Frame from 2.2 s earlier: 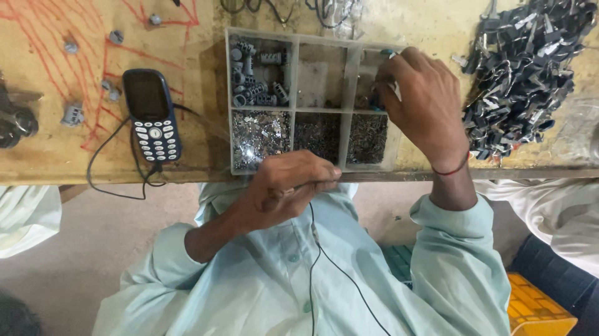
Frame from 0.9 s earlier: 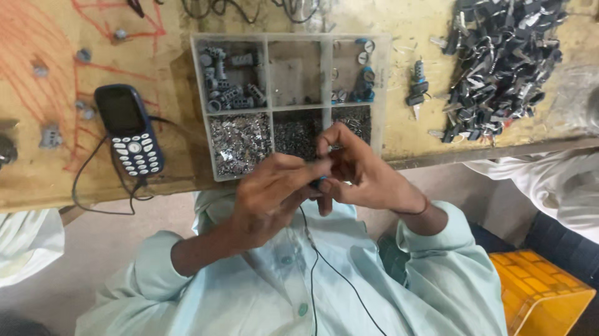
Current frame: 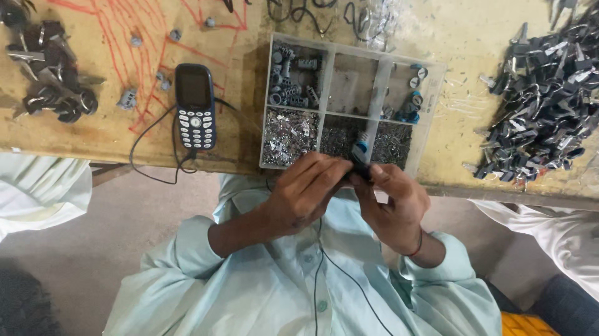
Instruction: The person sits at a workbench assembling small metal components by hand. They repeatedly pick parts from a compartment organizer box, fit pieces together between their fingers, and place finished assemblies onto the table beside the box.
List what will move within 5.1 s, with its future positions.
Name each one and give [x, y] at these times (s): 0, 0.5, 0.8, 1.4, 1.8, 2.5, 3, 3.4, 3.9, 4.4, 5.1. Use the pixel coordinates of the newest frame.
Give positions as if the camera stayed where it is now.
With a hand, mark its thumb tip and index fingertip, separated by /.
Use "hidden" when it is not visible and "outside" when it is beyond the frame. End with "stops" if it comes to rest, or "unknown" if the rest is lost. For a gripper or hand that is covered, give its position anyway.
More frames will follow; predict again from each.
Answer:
left hand: [334, 181]/[346, 161] [315, 184]/[308, 175] [287, 164]/[289, 147] [299, 158]/[298, 143] [344, 168]/[351, 158] [347, 175]/[348, 165] [343, 174]/[345, 168] [345, 174]/[345, 168] [349, 188]/[354, 182] [346, 195]/[353, 187] [333, 167]/[335, 158]
right hand: [364, 180]/[387, 172] [392, 161]/[407, 139] [349, 157]/[352, 151] [361, 147]/[359, 148] [362, 162]/[357, 161] [362, 168]/[374, 154] [392, 156]/[398, 150] [395, 154]/[395, 147] [361, 199]/[366, 193] [356, 190]/[362, 184] [354, 145]/[350, 137]

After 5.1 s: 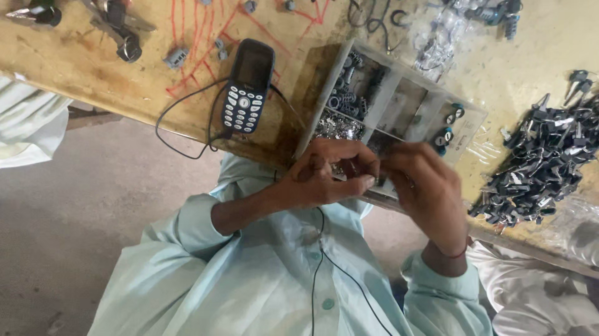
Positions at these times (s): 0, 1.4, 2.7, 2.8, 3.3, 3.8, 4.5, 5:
blue-capped lock cylinder: hidden hidden [367, 190] [372, 199] [419, 177] [470, 154] stops
black-headed keys on a ring: hidden hidden [540, 203] [424, 210] [449, 189] [472, 170] stops
left hand: [366, 184]/[368, 176] [372, 193]/[375, 186] [375, 197]/[392, 183] [375, 202]/[397, 191] [367, 215]/[387, 200] [322, 164]/[338, 144] [334, 159]/[343, 150] [378, 193]/[389, 181]
right hand: [386, 167]/[389, 160] [440, 138]/[444, 127] [532, 194]/[518, 192] [458, 206]/[438, 202] [387, 216]/[394, 185] [483, 168]/[494, 152] [382, 169]/[383, 167] [393, 188]/[395, 182]

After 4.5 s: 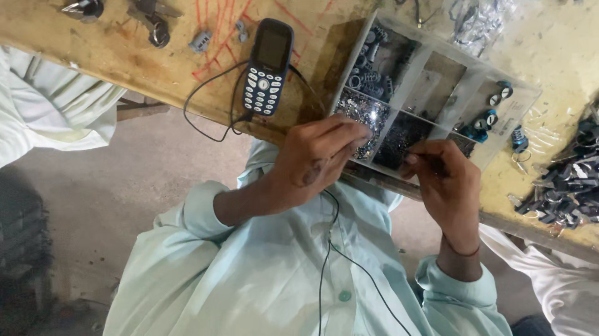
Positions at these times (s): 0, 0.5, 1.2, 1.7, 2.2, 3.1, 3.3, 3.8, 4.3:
left hand: [357, 142]/[366, 132] [404, 179]/[416, 166] [404, 178]/[418, 153] [401, 190]/[403, 178] [401, 179]/[400, 176] [408, 187]/[413, 184] [406, 185]/[412, 179] [403, 187]/[405, 180] [384, 190]/[389, 187]
right hand: [412, 156]/[413, 153] [423, 175]/[425, 169] [426, 177]/[429, 175] [422, 192]/[414, 167] [430, 174]/[440, 172] [424, 193]/[423, 189] [417, 192]/[419, 189] [414, 186]/[426, 186] [383, 92]/[384, 73]

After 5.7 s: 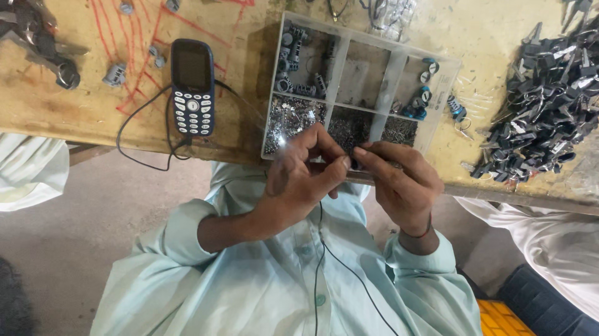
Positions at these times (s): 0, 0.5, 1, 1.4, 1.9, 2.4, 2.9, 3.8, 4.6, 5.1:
blue-capped lock cylinder: [456, 107] [456, 107] [456, 107] [456, 107] [456, 107] [361, 148] [360, 157] hidden hidden hidden
black-headed keys on a ring: [463, 125] [463, 125] [463, 125] [463, 125] [463, 137] [390, 160] [363, 177] hidden hidden hidden
blue-capped lock cylinder: hidden hidden [372, 172] [358, 180] [356, 183] [361, 173] [363, 203] hidden hidden hidden
left hand: [346, 162]/[337, 160] [346, 181]/[350, 169] [352, 186]/[356, 180] [355, 196]/[357, 182] [354, 189]/[363, 172] [348, 174]/[364, 159] [355, 201]/[352, 190] [289, 149]/[295, 132] [348, 165]/[349, 153] [347, 174]/[353, 161]
right hand: [368, 161]/[363, 152] [426, 90]/[432, 87] [382, 184]/[377, 164] [364, 185]/[372, 158] [464, 142]/[478, 138] [380, 173]/[413, 164] [355, 213]/[365, 180] [346, 150]/[350, 141] [364, 162]/[364, 158] [363, 173]/[358, 167]

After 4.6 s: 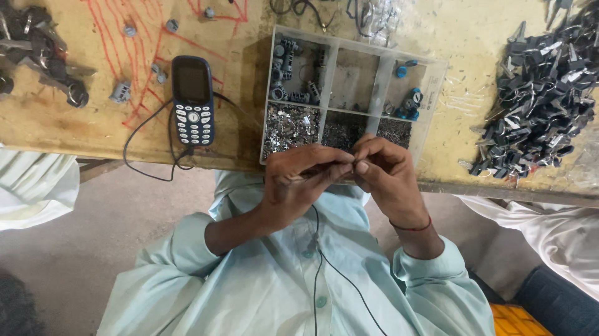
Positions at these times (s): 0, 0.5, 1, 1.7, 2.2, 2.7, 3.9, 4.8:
grey lock cylinder: hidden hidden hidden hidden hidden hidden [353, 150] [354, 176]
left hand: [344, 168]/[345, 156] [344, 177]/[349, 164] [337, 176]/[342, 162] [336, 173]/[337, 165] [347, 165]/[352, 159] [350, 178]/[356, 173] [335, 160]/[334, 156] [351, 188]/[352, 166]
right hand: [361, 164]/[361, 160] [360, 175]/[355, 170] [356, 175]/[369, 157] [397, 156]/[393, 149] [353, 170]/[364, 163] [360, 186]/[367, 176] [357, 153]/[350, 137] [355, 175]/[364, 160]

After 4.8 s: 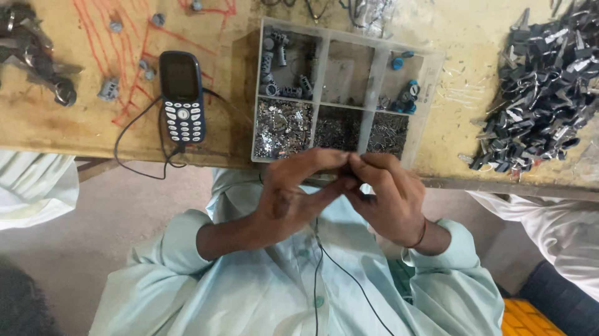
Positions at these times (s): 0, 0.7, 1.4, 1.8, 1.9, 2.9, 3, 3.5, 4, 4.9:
blue lock cap: hidden hidden [387, 130] [358, 163] [356, 164] [344, 151] [343, 154] [334, 156] [338, 160] [354, 173]
grey lock cylinder: [348, 172] [344, 158] [343, 153] [350, 161] [349, 161] [334, 147] [333, 150] [325, 152] [329, 155] [344, 169]
left hand: [345, 184]/[346, 161] [335, 171]/[342, 165] [329, 166]/[343, 155] [340, 180]/[342, 174] [337, 179]/[340, 173] [336, 158]/[342, 140] [335, 161]/[342, 143] [329, 162]/[334, 145] [332, 168]/[339, 149] [347, 186]/[355, 164]
right hand: [349, 171]/[358, 155] [422, 91]/[416, 82] [395, 124]/[386, 118] [367, 173]/[366, 163] [366, 172]/[368, 164] [539, 81]/[546, 82] [544, 84]/[544, 85] [534, 101]/[527, 76] outside [500, 117]/[509, 110]

